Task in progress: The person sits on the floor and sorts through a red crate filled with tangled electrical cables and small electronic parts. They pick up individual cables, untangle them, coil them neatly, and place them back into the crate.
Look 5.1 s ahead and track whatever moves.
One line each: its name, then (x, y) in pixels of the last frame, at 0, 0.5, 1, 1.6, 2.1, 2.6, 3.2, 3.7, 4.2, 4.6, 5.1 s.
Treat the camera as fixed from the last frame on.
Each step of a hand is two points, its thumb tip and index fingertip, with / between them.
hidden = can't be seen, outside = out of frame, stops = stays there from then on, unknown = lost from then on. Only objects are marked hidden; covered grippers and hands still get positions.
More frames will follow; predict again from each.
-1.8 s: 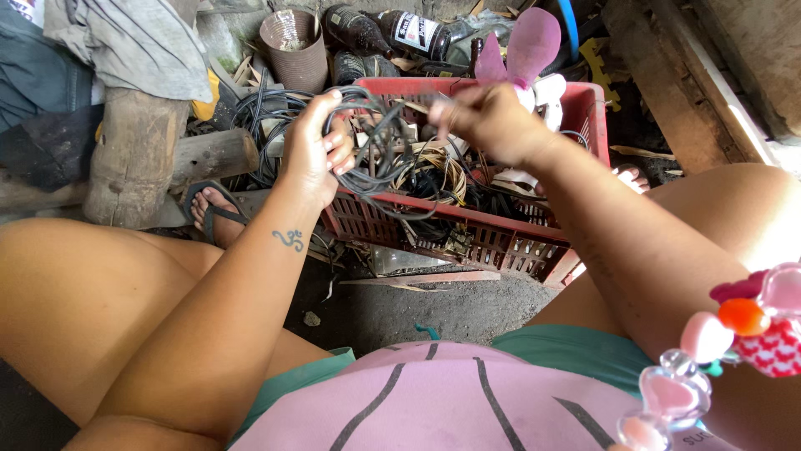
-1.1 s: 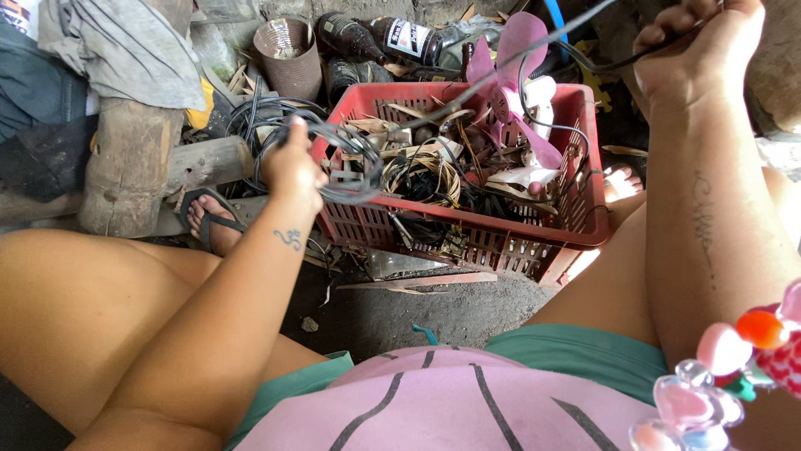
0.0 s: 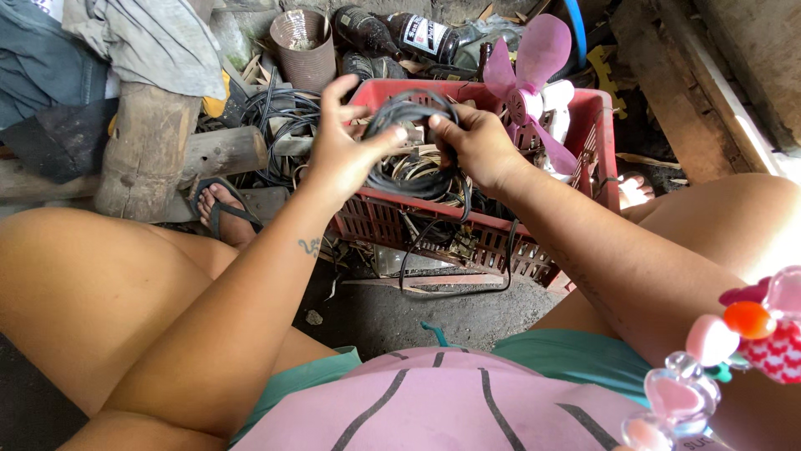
dark gray electrical cable: (411, 144) (393, 134) (391, 139) (372, 145) (370, 126) (358, 124) (375, 141) (407, 170) (385, 133) (381, 133) (366, 126)
left hand: (401, 133)/(358, 82) (372, 112)/(371, 119) (368, 113)/(376, 125) (340, 110)/(364, 119) (358, 117)/(364, 120) (328, 93)/(338, 97) (348, 106)/(367, 106) (392, 141)/(408, 142) (331, 111)/(343, 112) (337, 113)/(347, 111) (314, 86)/(327, 87)
right hand: (429, 118)/(424, 128) (439, 137)/(437, 136) (450, 116)/(456, 103) (445, 148)/(451, 143) (503, 77)/(506, 77) (521, 83)/(524, 83) (473, 139)/(465, 128) (433, 169)/(425, 159) (436, 129)/(445, 155) (501, 79)/(488, 99) (511, 99)/(494, 125)

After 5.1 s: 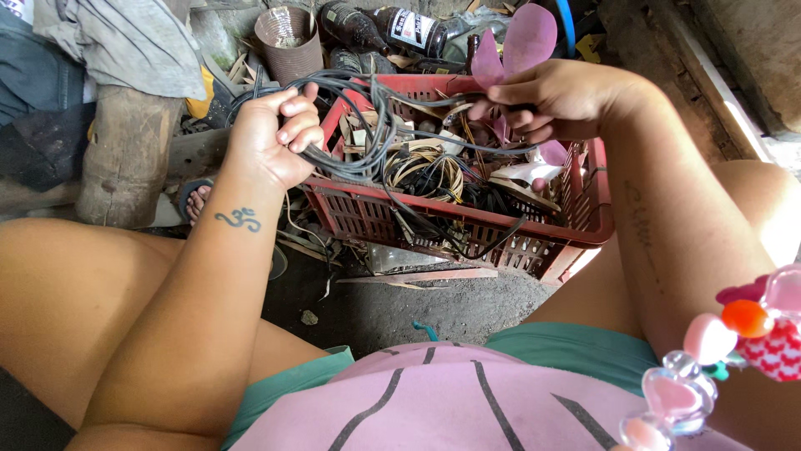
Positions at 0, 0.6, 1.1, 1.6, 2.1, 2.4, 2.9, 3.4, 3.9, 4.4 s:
dark gray electrical cable: (348, 125) (384, 142) (396, 150) (323, 119) (353, 145) (347, 140) (334, 140) (384, 159) (380, 142) (393, 113)
left hand: (294, 86)/(308, 87) (355, 103)/(377, 122) (342, 104)/(365, 130) (259, 65)/(279, 87) (322, 105)/(341, 116) (316, 101)/(335, 114) (311, 91)/(319, 116) (369, 115)/(394, 133) (347, 98)/(351, 127) (318, 87)/(318, 109)
right hand: (493, 92)/(477, 119) (446, 104)/(443, 135) (441, 101)/(428, 122) outside (507, 35)/(485, 51) (484, 32)/(473, 46) (432, 104)/(428, 115) (453, 76)/(432, 98) (434, 85)/(424, 100) (402, 158)/(367, 196)

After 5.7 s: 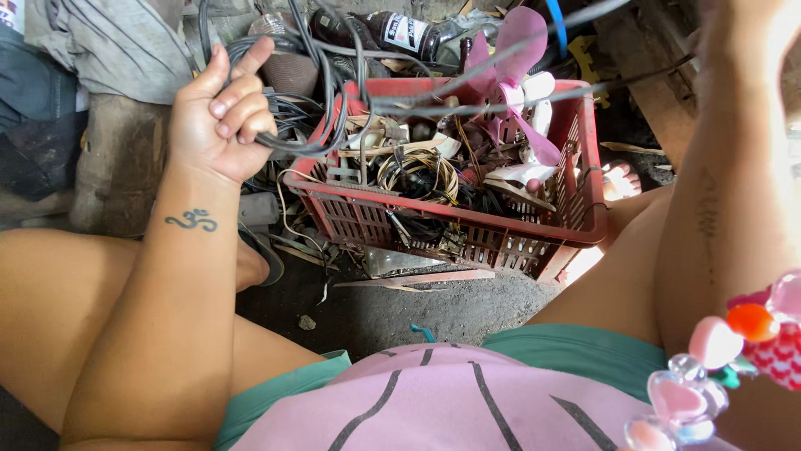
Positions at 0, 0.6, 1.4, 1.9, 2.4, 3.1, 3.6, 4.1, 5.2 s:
dark gray electrical cable: (300, 94) (383, 139) (373, 138) (363, 125) (363, 121) (241, 79) (349, 107) (378, 126) (354, 124)
left hand: (215, 42)/(266, 45) (324, 87)/(371, 98) (331, 89)/(377, 101) (333, 101)/(345, 123) (302, 89)/(321, 111) (53, 13)/(100, 2) (270, 53)/(316, 59) (304, 81)/(346, 91) (272, 58)/(348, 75)
right hand: outside (436, 145)/(423, 127) (381, 160)/(387, 152) (431, 110)/(425, 118) (396, 176)/(372, 162) (624, 88)/(617, 101) (479, 113)/(478, 75) (370, 211)/(342, 180) (500, 94)/(526, 74)

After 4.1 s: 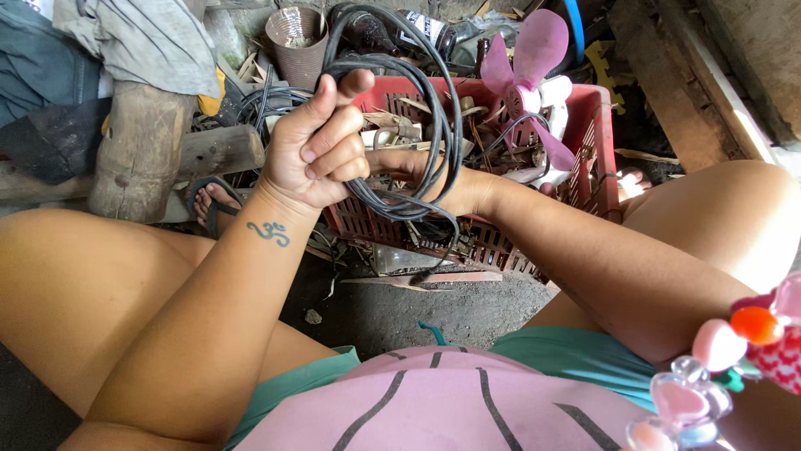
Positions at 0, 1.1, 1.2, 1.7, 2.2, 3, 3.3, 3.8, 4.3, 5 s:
dark gray electrical cable: (394, 125) (369, 123) (376, 122) (360, 101) (379, 131) (378, 159) (349, 132) (372, 147) (355, 149) (362, 163)
left hand: (324, 77)/(366, 88) (292, 53)/(367, 73) (309, 63)/(375, 76) (287, 57)/(320, 40) (322, 66)/(378, 96) (364, 101)/(366, 149) (283, 79)/(314, 114) (359, 95)/(343, 128) (304, 95)/(322, 131) (333, 103)/(340, 144)
right hand: (382, 210)/(355, 178) (515, 97)/(542, 78) (494, 96)/(509, 68) (408, 171)/(392, 180) (464, 87)/(452, 113) (548, 46)/(537, 76) (500, 51)/(489, 98) outside (502, 71)/(521, 70) (438, 92)/(416, 94)

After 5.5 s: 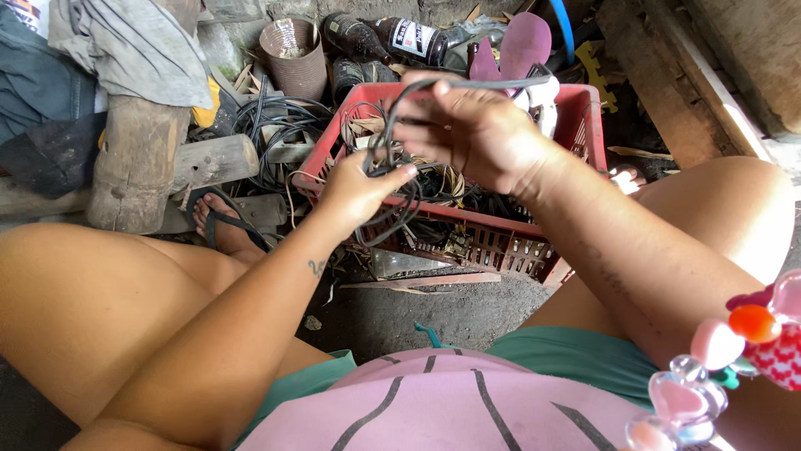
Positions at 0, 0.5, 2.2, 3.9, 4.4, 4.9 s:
dark gray electrical cable: (386, 188) (377, 184) (359, 158) (294, 151) (337, 173) (316, 159)
left hand: (411, 169)/(393, 166) (366, 140)/(372, 165) (312, 112)/(324, 134) (292, 118)/(283, 126) (341, 134)/(342, 147) (321, 129)/(314, 139)
right hand: (440, 82)/(407, 81) (453, 125)/(462, 146) unknown

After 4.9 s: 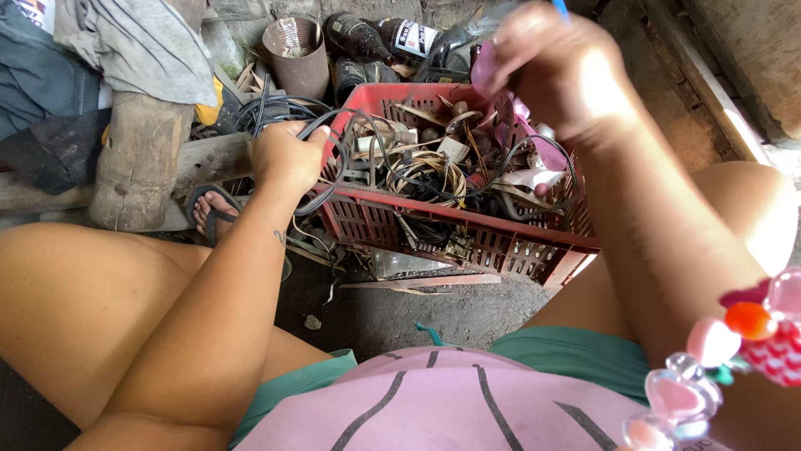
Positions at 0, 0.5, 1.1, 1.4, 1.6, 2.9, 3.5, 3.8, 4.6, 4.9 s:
dark gray electrical cable: (320, 157) (324, 151) (367, 149) (365, 146) (358, 149) (369, 167) (412, 161) (412, 145) (425, 105) (401, 142)
left hand: (325, 127)/(318, 137) (318, 115)/(315, 130) (363, 121)/(367, 136) (355, 114)/(358, 136) (350, 114)/(354, 140) (338, 118)/(345, 147) (368, 110)/(404, 138) (360, 105)/(398, 112) (340, 131)/(363, 140) (329, 122)/(355, 136)
right hand: (526, 44)/(519, 59) outside (428, 168)/(424, 147) (452, 106)/(442, 111) (514, 46)/(509, 52) (607, 20)/(617, 8) (420, 134)/(424, 114) (434, 101)/(425, 118) (493, 29)/(484, 85) (449, 74)/(451, 122)

